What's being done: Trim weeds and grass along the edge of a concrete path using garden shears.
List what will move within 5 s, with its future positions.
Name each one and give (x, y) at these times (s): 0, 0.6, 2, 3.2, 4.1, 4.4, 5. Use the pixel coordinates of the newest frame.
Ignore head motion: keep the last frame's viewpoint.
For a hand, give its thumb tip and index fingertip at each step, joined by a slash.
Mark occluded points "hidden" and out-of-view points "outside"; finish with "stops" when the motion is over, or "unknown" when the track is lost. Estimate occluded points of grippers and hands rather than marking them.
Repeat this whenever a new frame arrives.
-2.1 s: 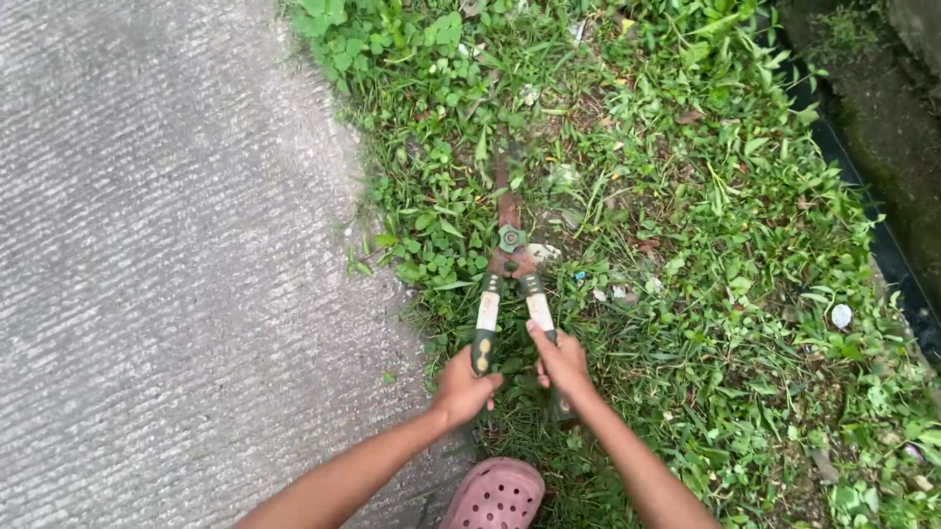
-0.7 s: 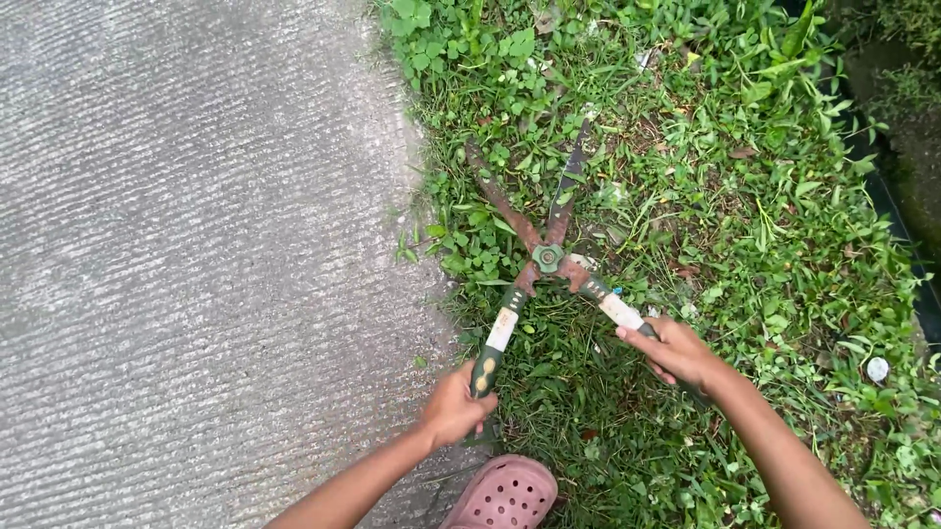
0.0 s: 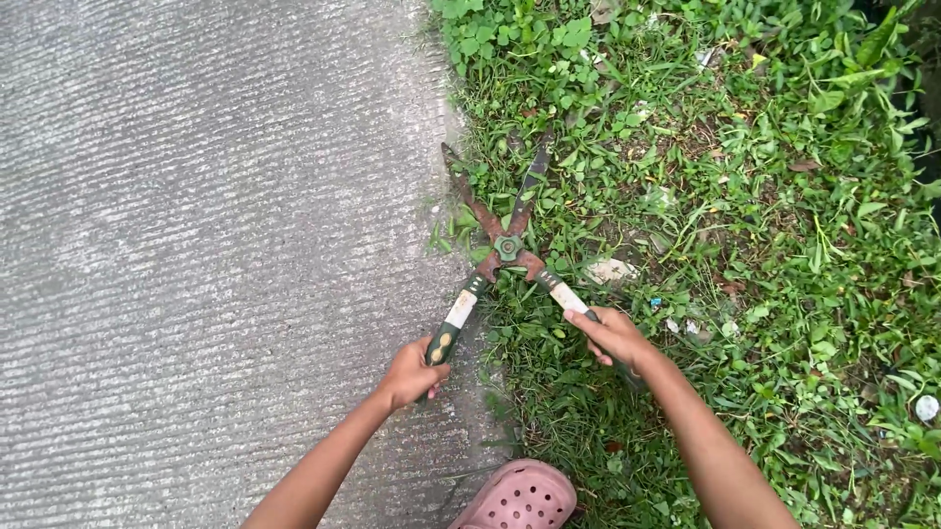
rusty garden shears with green and white handles: (507, 248) (512, 245) (554, 226) (575, 194) (612, 202) (654, 232) (614, 224)
left hand: (446, 373)/(446, 359) (444, 365)/(444, 346) (479, 350)/(482, 328) (531, 317)/(526, 302) (561, 327)/(551, 314) (530, 319)/(525, 306) (503, 302)/(503, 290)
right hand: (567, 315)/(577, 333) (567, 315)/(578, 334) (590, 320)/(597, 332) (584, 279)/(589, 293) (612, 305)/(619, 309) (686, 344)/(688, 349) (646, 316)/(655, 330)

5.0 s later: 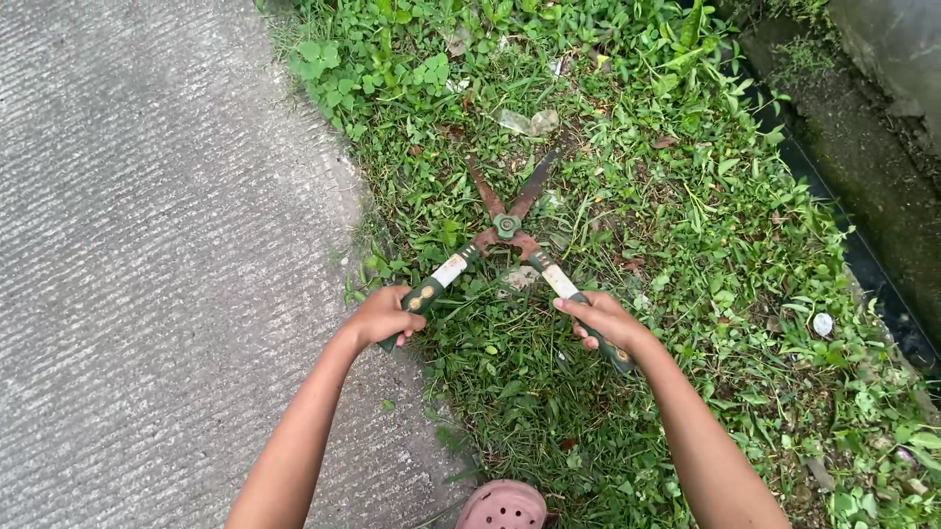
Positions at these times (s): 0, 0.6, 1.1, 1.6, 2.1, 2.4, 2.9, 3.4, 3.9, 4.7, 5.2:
rusty garden shears with green and white handles: (506, 226) (510, 220) (515, 192) (516, 192) (517, 179) (512, 179) (521, 182) (507, 193) (484, 221) (507, 217) (483, 203)
left hand: (422, 326)/(420, 315) (439, 328)/(433, 318) (481, 310)/(473, 304) (446, 298)/(439, 293) (483, 297)/(478, 287) (490, 294)/(483, 283) (484, 295)/(478, 284) (496, 327)/(488, 314) (446, 350)/(437, 338) (457, 320)/(449, 320) (438, 319)/(432, 319)
right hand: (556, 304)/(568, 314) (558, 297)/(568, 302) (538, 276)/(541, 278) (562, 274)/(570, 278) (535, 264)/(547, 270) (524, 263)/(533, 271) (543, 266)/(556, 271) (527, 289)/(538, 288) (541, 304)/(553, 304) (574, 285)/(583, 287) (554, 278)/(562, 279)

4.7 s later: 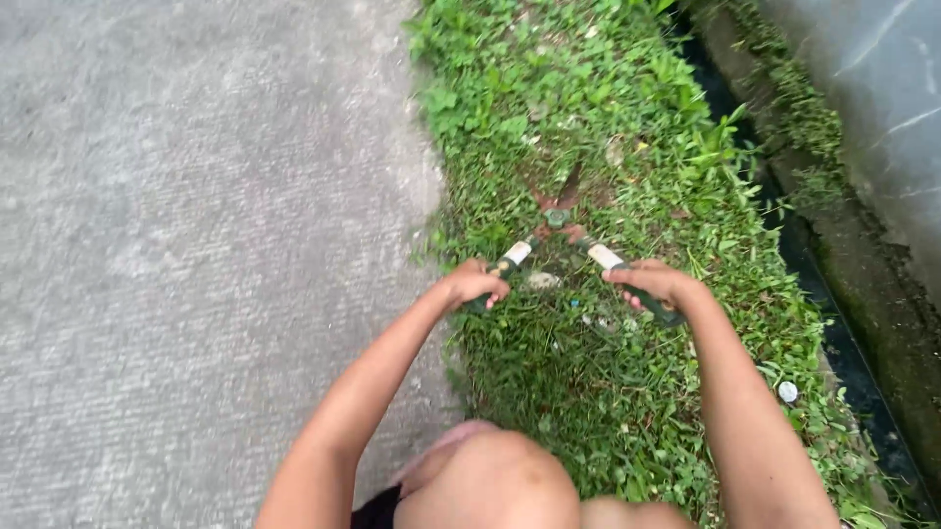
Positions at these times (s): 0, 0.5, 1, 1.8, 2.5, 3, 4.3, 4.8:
rusty garden shears with green and white handles: (556, 219) (538, 206) (503, 211) (518, 186) (520, 186) (517, 210) (494, 176) (504, 199)
left hand: (504, 293)/(497, 292) (489, 289)/(485, 289) (459, 296)/(452, 293) (488, 276)/(484, 265) (493, 275)/(492, 266) (451, 290)/(453, 280) (478, 263)/(475, 253) (456, 287)/(456, 276)
right hand: (602, 281)/(610, 287) (586, 272)/(593, 278) (543, 275)/(552, 281) (518, 250)/(520, 265) (526, 253)/(531, 265) (551, 273)/(562, 286) (502, 237)/(510, 250) (540, 256)/(553, 269)

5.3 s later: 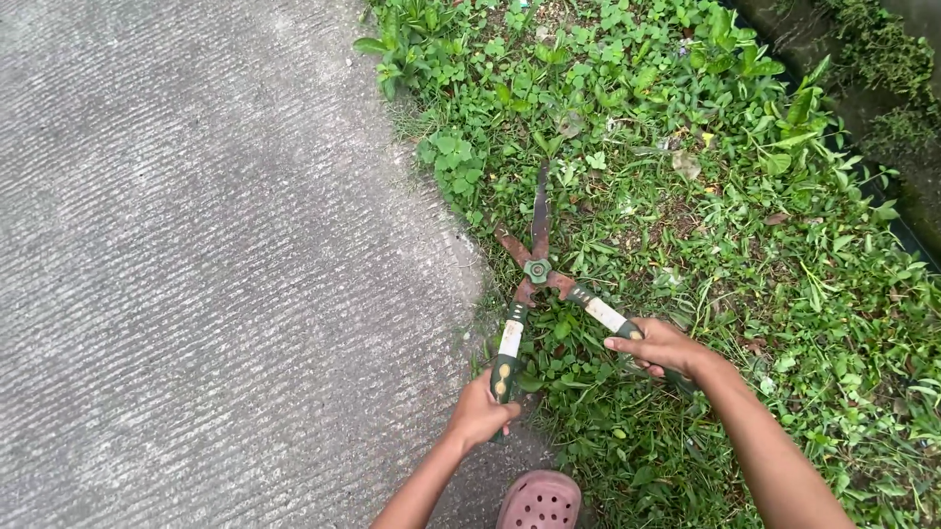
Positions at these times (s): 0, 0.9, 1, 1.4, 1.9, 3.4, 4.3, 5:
rusty garden shears with green and white handles: (538, 272) (475, 235) (475, 238) (485, 231) (481, 223) (501, 248) (494, 282) (505, 279)
left hand: (518, 411)/(514, 379) (483, 360)/(470, 343) (486, 358)/(476, 351) (456, 352)/(445, 337) (486, 338)/(483, 335) (458, 388)/(451, 368) (458, 408)/(452, 393) (466, 405)/(463, 374)
right hand: (606, 346)/(615, 344) (512, 308)/(528, 320) (513, 307)/(528, 318) (543, 299)/(555, 307) (504, 295)/(518, 308) (564, 329)/(574, 330) (542, 360)/(551, 361) (557, 355)/(569, 356)

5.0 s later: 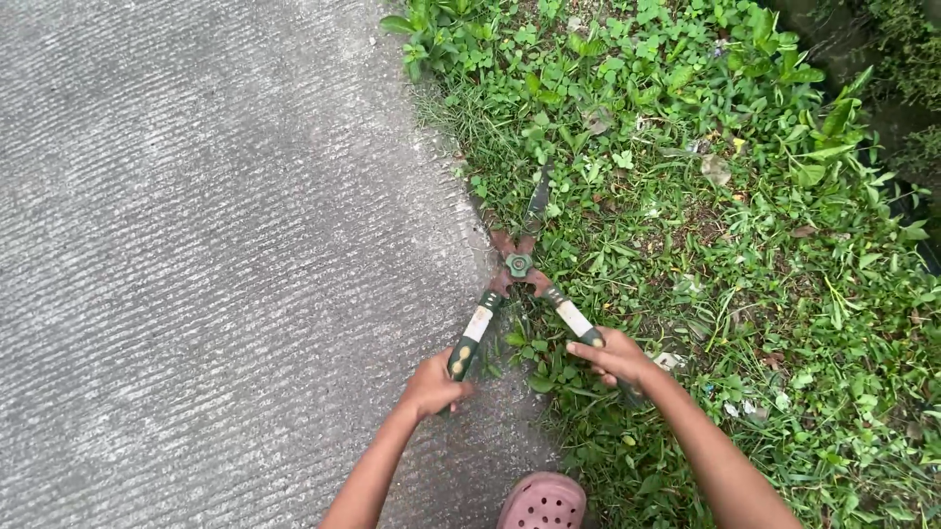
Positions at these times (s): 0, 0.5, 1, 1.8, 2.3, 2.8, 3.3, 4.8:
rusty garden shears with green and white handles: (518, 266) (502, 246) (503, 232) (512, 226) (493, 189) (507, 188) (489, 184) (484, 182)
left hand: (473, 391)/(472, 360) (469, 376)/(467, 339) (490, 363)/(484, 344) (452, 343)/(446, 330) (432, 293)/(428, 281) (461, 300)/(458, 286) (486, 296)/(477, 289) (461, 303)/(453, 292)
right hand: (567, 345)/(579, 347) (550, 330)/(566, 333) (530, 324)/(545, 327) (568, 317)/(579, 311) (540, 261)/(552, 267) (548, 260)/(558, 264) (522, 258)/(536, 261) (524, 261)/(535, 260)

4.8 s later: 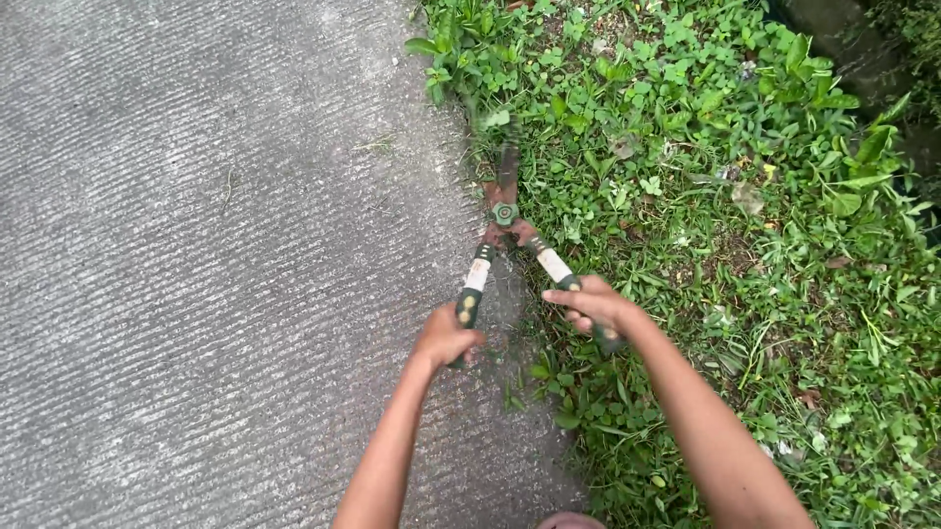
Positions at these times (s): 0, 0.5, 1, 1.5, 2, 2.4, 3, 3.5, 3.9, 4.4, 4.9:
rusty garden shears with green and white handles: (504, 216) (509, 211) (520, 230) (588, 261) (628, 226) (635, 198) (637, 221) (651, 226) (659, 217) (688, 280) (671, 247)
left hand: (479, 340)/(471, 328) (490, 339)/(486, 330) (513, 359)/(504, 343) (513, 374)/(506, 359) (550, 319)/(543, 306) (560, 281)/(561, 269) (586, 323)/(579, 314) (612, 343)/(604, 329) (627, 342)/(611, 327) (594, 369)/(589, 352) (592, 336)/(584, 323)
right hand: (544, 298)/(555, 296) (543, 293)/(557, 299) (542, 314)/(560, 319) (624, 362)/(636, 364) (662, 321)/(662, 337) (665, 283)/(665, 299) (664, 310)/(666, 319) (652, 318)/(657, 331) (648, 316)/(651, 333) (730, 389)/(725, 393) (698, 341)/(696, 353)

